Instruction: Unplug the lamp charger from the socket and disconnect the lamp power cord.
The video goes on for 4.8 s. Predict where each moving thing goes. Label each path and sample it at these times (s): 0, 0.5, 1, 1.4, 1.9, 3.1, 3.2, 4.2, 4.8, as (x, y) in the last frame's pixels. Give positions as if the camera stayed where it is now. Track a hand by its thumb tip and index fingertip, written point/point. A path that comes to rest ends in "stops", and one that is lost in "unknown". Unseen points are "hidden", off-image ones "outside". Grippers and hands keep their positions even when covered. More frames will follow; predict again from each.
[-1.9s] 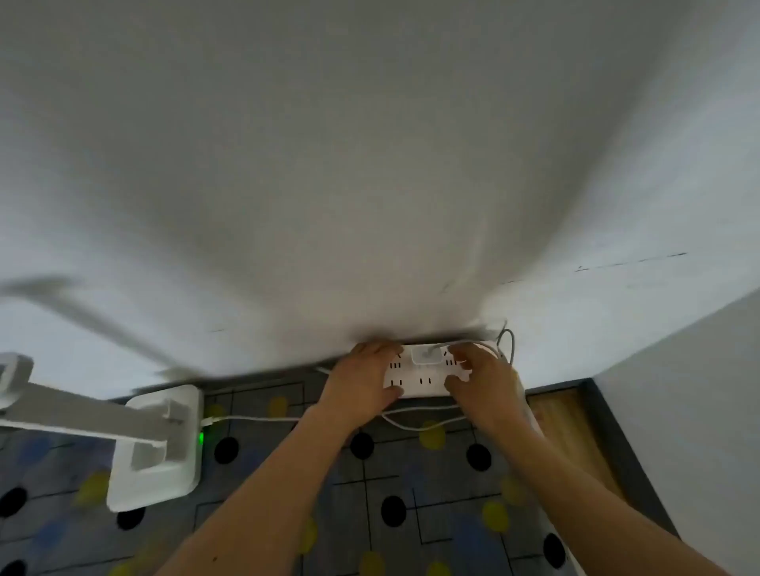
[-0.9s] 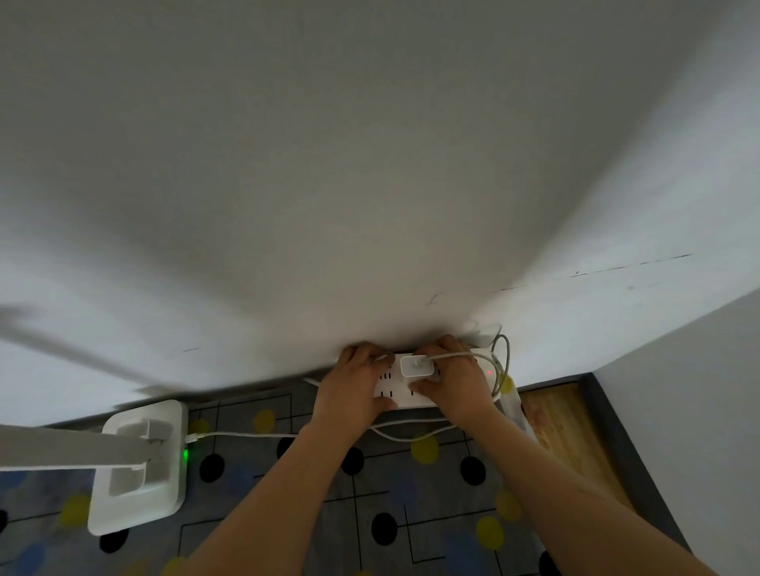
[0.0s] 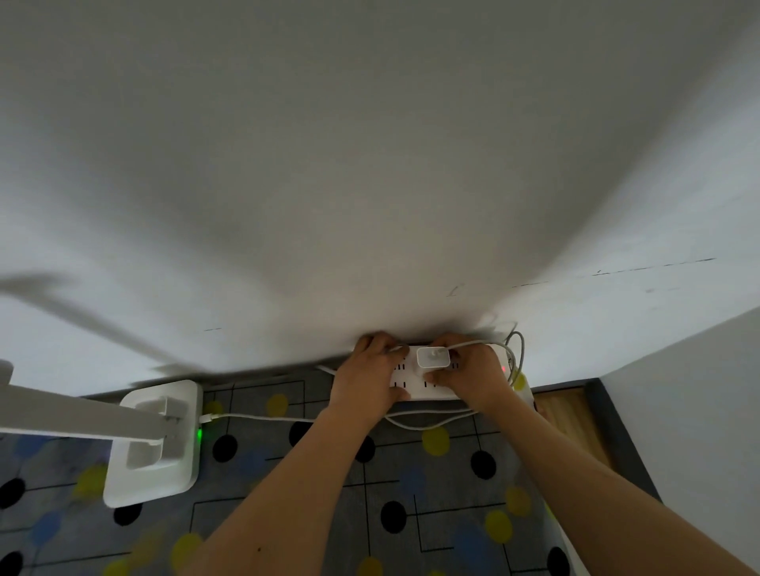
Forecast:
white charger with cord: (432, 357) (435, 352) (437, 374) (378, 452) (334, 489) (353, 449) (354, 448) (360, 448) (370, 448)
left hand: (410, 389)/(407, 342) (407, 389)/(406, 342) (393, 380)/(395, 347) (352, 402)/(355, 385) (246, 430)/(249, 419) (177, 422)/(152, 397) (173, 424)/(157, 393) (176, 430)/(163, 393) (185, 428)/(167, 396)
right hand: (424, 375)/(430, 353) (426, 370)/(433, 346) (426, 385)/(438, 366) (378, 457)/(378, 420) (308, 439)/(299, 438) (217, 417)/(210, 410) (210, 412)/(208, 408) (219, 419)/(213, 412) (243, 419)/(247, 414)

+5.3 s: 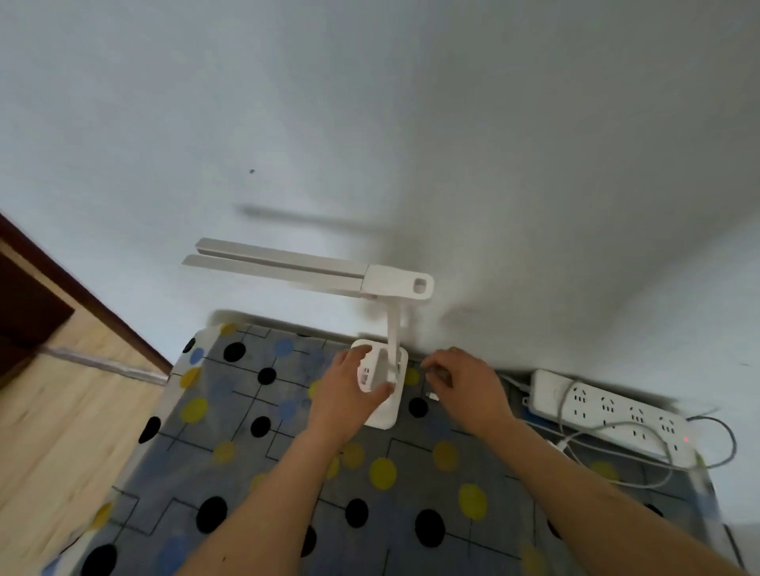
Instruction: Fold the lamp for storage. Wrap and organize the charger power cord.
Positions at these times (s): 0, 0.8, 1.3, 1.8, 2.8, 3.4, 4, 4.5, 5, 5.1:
white folding desk lamp: (393, 327) (387, 323) (393, 319) (392, 320) (391, 332) (387, 335) (387, 336) (386, 353) stops
left hand: (392, 381)/(370, 345) (354, 276)/(354, 260) (355, 275)/(349, 253) (355, 276)/(349, 259) (362, 288)/(373, 294) (371, 299)/(390, 305) (369, 303)/(385, 304) (355, 343)/(361, 344) (534, 374)/(531, 365) (556, 387)/(552, 376)
right hand: (429, 372)/(423, 366) (385, 323)/(399, 305) (381, 331)/(394, 314) (388, 332)/(393, 310) (385, 330)/(395, 303) (384, 332)/(392, 303) (385, 332)/(390, 307) (452, 366)/(448, 347) (575, 393)/(563, 387) (595, 404)/(584, 399)

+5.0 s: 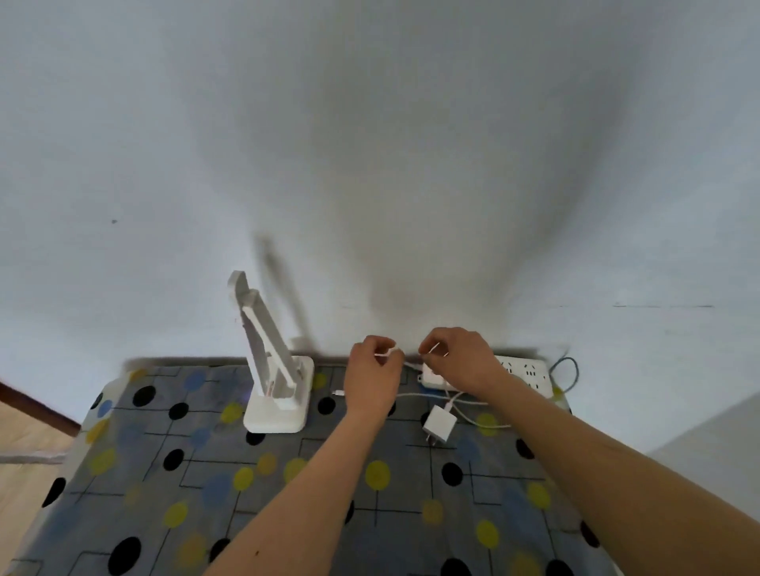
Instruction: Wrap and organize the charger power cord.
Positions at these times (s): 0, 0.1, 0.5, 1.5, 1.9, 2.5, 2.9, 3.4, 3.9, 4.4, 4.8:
white charger with cord: (441, 423) (441, 423) (445, 426) (449, 405) (431, 421) (394, 364) (395, 367) (401, 347) (398, 332) (396, 305) (385, 317)
left hand: (394, 348)/(394, 342) (417, 355)/(415, 347) (457, 400)/(444, 386) (443, 417)/(442, 408) (441, 390)/(444, 403) (419, 324)/(423, 337) (419, 319)/(425, 316) (432, 327)/(424, 305) (398, 270)/(408, 300) (393, 243)/(405, 270) (410, 261)/(416, 272)
right hand: (426, 355)/(419, 353) (445, 361)/(438, 359) (481, 382)/(474, 381) (491, 386)/(483, 385) (481, 375)/(468, 363) (464, 319)/(471, 331) (431, 285)/(433, 294) (418, 255)/(417, 261) (437, 245)/(426, 261) (429, 328)/(433, 328) (463, 297)/(472, 298)

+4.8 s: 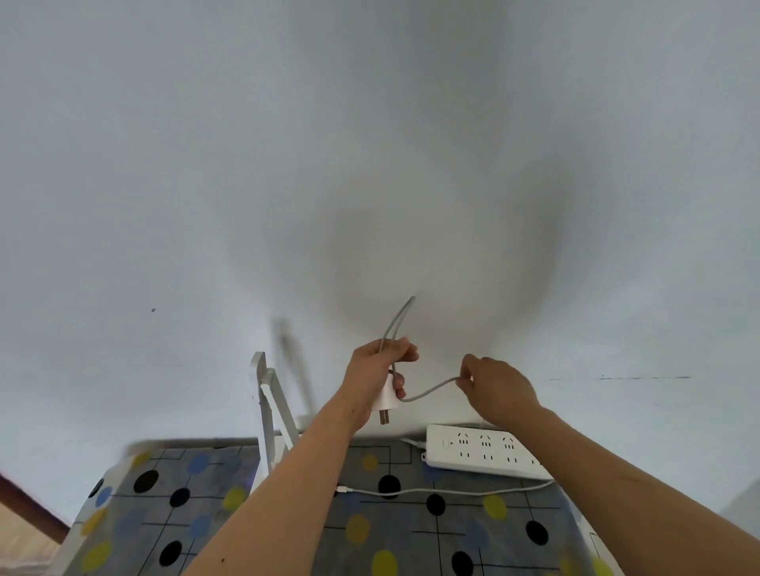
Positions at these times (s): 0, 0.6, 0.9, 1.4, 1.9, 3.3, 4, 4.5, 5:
white charger with cord: (387, 392) (394, 407) (395, 409) (397, 408) (396, 394) (390, 407) (389, 403) (386, 397) (382, 387)
left hand: (408, 341)/(414, 351) (429, 362)/(421, 353) (434, 375)/(432, 370) (435, 363)/(436, 380) (410, 336)/(415, 366) (438, 380)/(425, 374) (435, 386)/(424, 382) (413, 348)/(413, 371) (395, 333)/(395, 356)
right hand: (457, 372)/(466, 373) (442, 320)/(448, 328) (431, 322)/(434, 327) (428, 317)/(433, 322) (443, 393)/(428, 381) (446, 360)/(464, 363) (418, 326)/(419, 326) (427, 322)/(424, 329) (421, 400)/(416, 392)

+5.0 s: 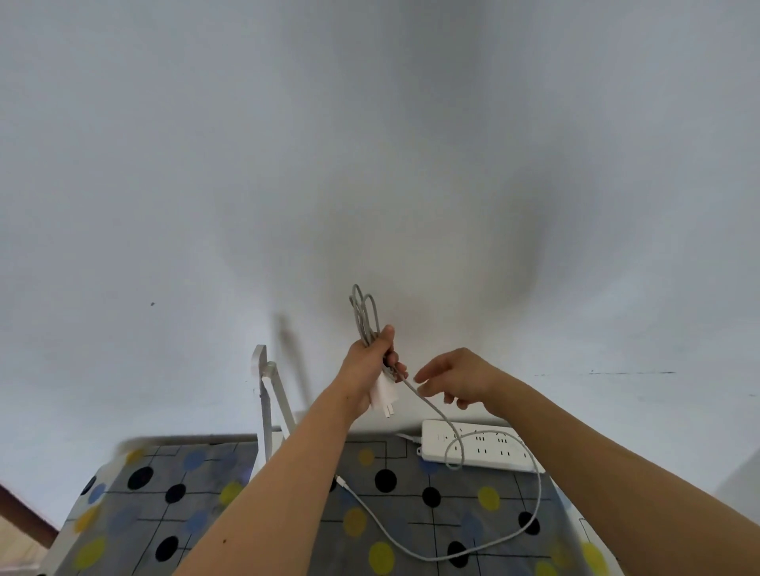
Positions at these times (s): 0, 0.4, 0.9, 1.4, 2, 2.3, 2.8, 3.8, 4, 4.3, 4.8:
white charger with cord: (382, 380) (377, 381) (375, 395) (387, 396) (377, 390) (382, 383) (382, 376) (392, 381) (395, 380) (395, 377) (381, 364)
left hand: (395, 327)/(394, 350) (388, 326)/(383, 350) (411, 347)/(402, 365) (435, 380)/(418, 380) (398, 353)/(402, 367) (397, 341)/(402, 350) (397, 336)/(397, 341) (438, 372)/(424, 365) (440, 375)/(424, 372) (432, 368)/(419, 369) (392, 334)/(398, 346)
right hand: (420, 392)/(415, 384) (407, 407)/(413, 416) (442, 360)/(464, 380) (421, 331)/(426, 334) (421, 378)/(421, 380) (419, 421)/(412, 410) (410, 440)/(402, 422) (426, 311)/(429, 321) (419, 305)/(424, 316) (417, 307)/(422, 314) (425, 410)/(417, 397)

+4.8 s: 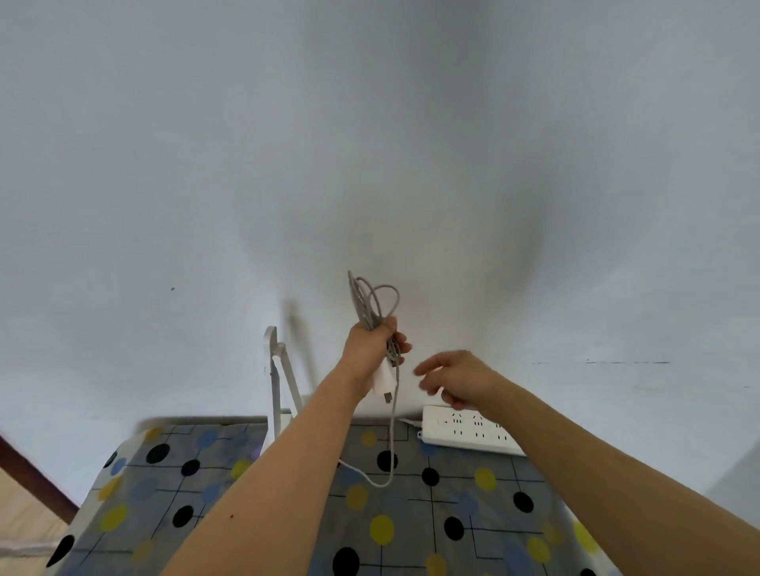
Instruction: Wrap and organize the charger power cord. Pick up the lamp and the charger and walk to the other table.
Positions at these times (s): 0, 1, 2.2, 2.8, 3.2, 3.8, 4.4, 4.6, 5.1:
white folding desk lamp: (281, 392) (281, 392) (281, 392) (281, 392) (281, 392) (229, 387) (358, 376) (472, 394) outside
white charger with cord: (382, 344) (375, 343) (349, 340) (252, 341) (206, 386) (223, 382) (346, 347) (436, 342) outside
left hand: (393, 318)/(399, 328) (418, 334)/(402, 336) (363, 337)/(365, 335) (279, 332)/(273, 336) (226, 371)/(225, 383) (242, 376)/(242, 381) (364, 351)/(364, 359) (455, 352)/(454, 362) outside
right hand: (423, 388)/(416, 376) (437, 332)/(451, 364) (402, 332)/(399, 334) (344, 383)/(334, 379) (300, 403)/(292, 381) (282, 395)/(288, 380) (403, 383)/(413, 377) (502, 389)/(512, 386) outside

